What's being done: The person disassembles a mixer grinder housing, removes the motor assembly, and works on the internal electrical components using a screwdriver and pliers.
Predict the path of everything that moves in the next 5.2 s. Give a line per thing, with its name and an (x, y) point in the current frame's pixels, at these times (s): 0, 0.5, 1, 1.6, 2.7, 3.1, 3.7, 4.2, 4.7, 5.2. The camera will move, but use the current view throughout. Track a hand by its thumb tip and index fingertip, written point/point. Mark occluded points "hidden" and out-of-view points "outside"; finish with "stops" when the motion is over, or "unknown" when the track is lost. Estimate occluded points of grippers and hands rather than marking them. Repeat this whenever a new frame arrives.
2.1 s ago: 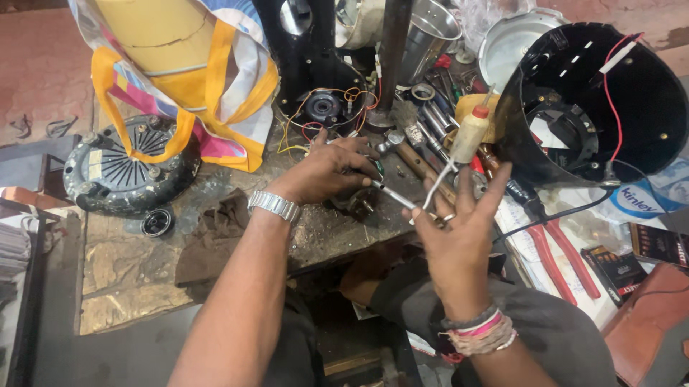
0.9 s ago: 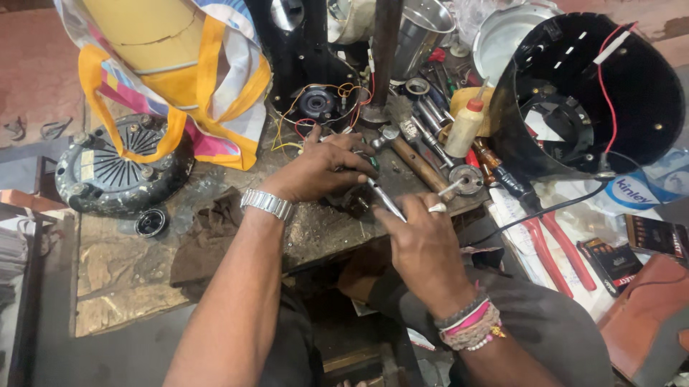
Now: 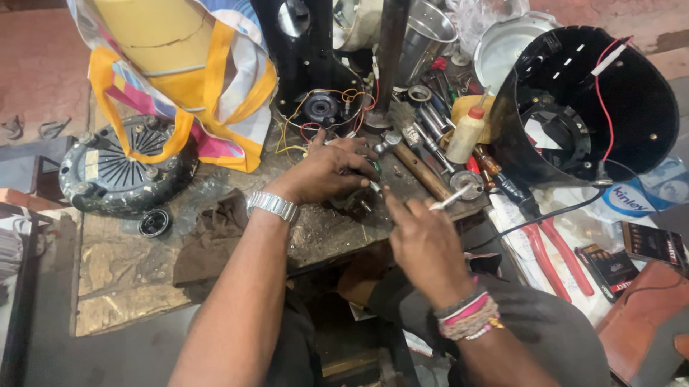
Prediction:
metal mixer motor assembly: (349, 189) (353, 179) (347, 180) (348, 179) (347, 174) stops
steel T-handle socket wrench: (439, 204) (441, 189) (435, 179) stops
left hand: (364, 188)/(374, 180) (350, 180)/(362, 137) (354, 187)/(353, 152) (351, 188)/(349, 146) (354, 191)/(338, 140) (353, 191)/(337, 140) (356, 186)/(336, 140) (357, 174)/(334, 142) stops
right hand: (394, 231)/(389, 192) (400, 205)/(399, 184) (365, 182)/(372, 179) (369, 183)/(377, 181) (370, 184)/(379, 183) (367, 184)/(378, 182) (371, 179)/(381, 184) (363, 183)/(373, 179) (367, 180)/(381, 191) (367, 183)/(382, 191)

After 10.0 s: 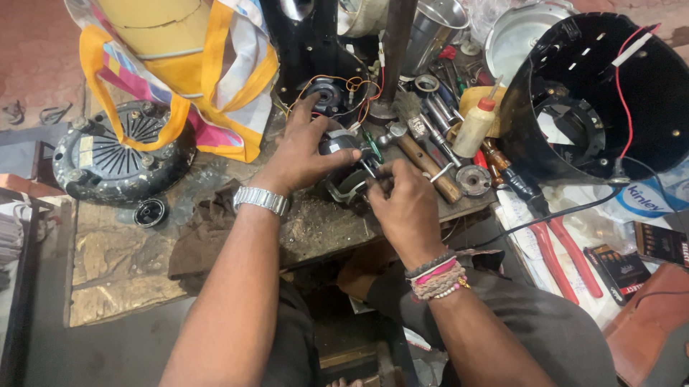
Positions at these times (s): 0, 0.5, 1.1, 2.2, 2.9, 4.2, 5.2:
left hand: (357, 160)/(338, 131) (357, 160)/(338, 130) (357, 161)/(338, 132) (355, 159)/(337, 132) (337, 137)/(338, 127) (350, 144)/(338, 127) (353, 147)/(338, 129)

